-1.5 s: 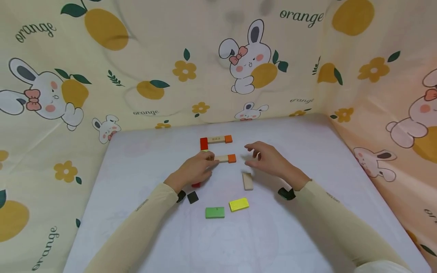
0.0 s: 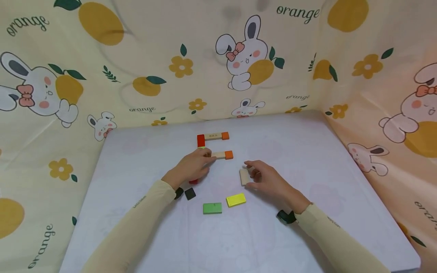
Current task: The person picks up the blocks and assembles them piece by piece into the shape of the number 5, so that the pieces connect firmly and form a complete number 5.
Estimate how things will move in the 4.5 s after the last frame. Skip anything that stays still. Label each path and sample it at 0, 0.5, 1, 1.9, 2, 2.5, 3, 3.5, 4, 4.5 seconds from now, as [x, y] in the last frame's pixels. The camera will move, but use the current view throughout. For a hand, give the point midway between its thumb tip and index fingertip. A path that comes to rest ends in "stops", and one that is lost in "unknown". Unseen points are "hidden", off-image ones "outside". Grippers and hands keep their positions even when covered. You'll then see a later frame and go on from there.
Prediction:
plain wooden rectangular block: [244, 177] [244, 177] [244, 177] [238, 171] [236, 170] [232, 166] stops
right hand: [249, 175] [248, 176] [248, 178] [241, 170] [240, 169] [236, 166] stops

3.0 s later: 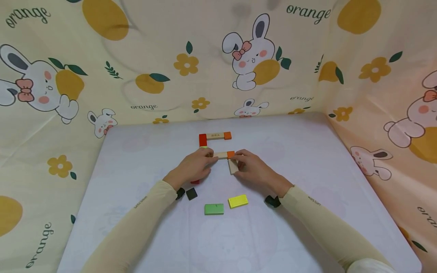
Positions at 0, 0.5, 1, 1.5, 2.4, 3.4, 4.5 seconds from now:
left hand: [219, 164] [219, 164] [220, 164] [219, 164] [219, 164] [221, 158] [230, 185]

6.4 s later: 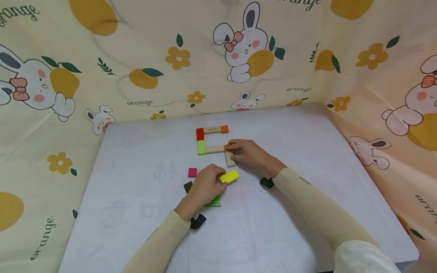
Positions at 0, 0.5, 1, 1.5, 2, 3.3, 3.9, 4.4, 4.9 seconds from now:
left hand: [231, 179] [230, 176] [230, 176] [230, 176] [230, 175] [219, 194] [220, 198] [220, 202] [218, 197]
right hand: [232, 153] [232, 153] [232, 153] [232, 153] [232, 154] [240, 174] [240, 180] stops

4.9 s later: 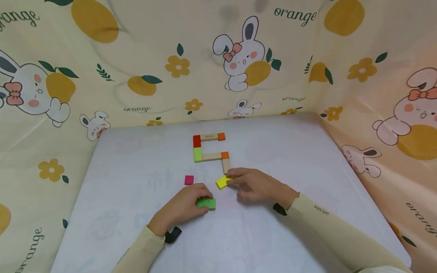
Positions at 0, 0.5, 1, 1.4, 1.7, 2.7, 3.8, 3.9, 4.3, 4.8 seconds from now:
green rectangular block: [206, 204] [207, 195] [209, 188] stops
left hand: [216, 204] [216, 196] [216, 189] [217, 188] [217, 187] [216, 187] [196, 180] [198, 180] [200, 181] [203, 184]
right hand: [238, 187] [237, 187] [238, 187] [238, 187] [238, 187] [236, 187] [228, 189] stops

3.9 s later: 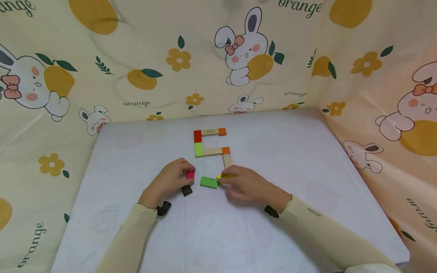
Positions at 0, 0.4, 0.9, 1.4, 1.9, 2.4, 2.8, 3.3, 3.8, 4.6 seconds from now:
black square block: [186, 190] [186, 190] [186, 190] [186, 190] [186, 190] [186, 190] [186, 188] [186, 168] [191, 168] [191, 169]
left hand: [199, 176] [201, 177] [204, 180] [205, 178] [203, 176] [190, 189] [190, 188] [191, 170] [198, 169] [198, 170]

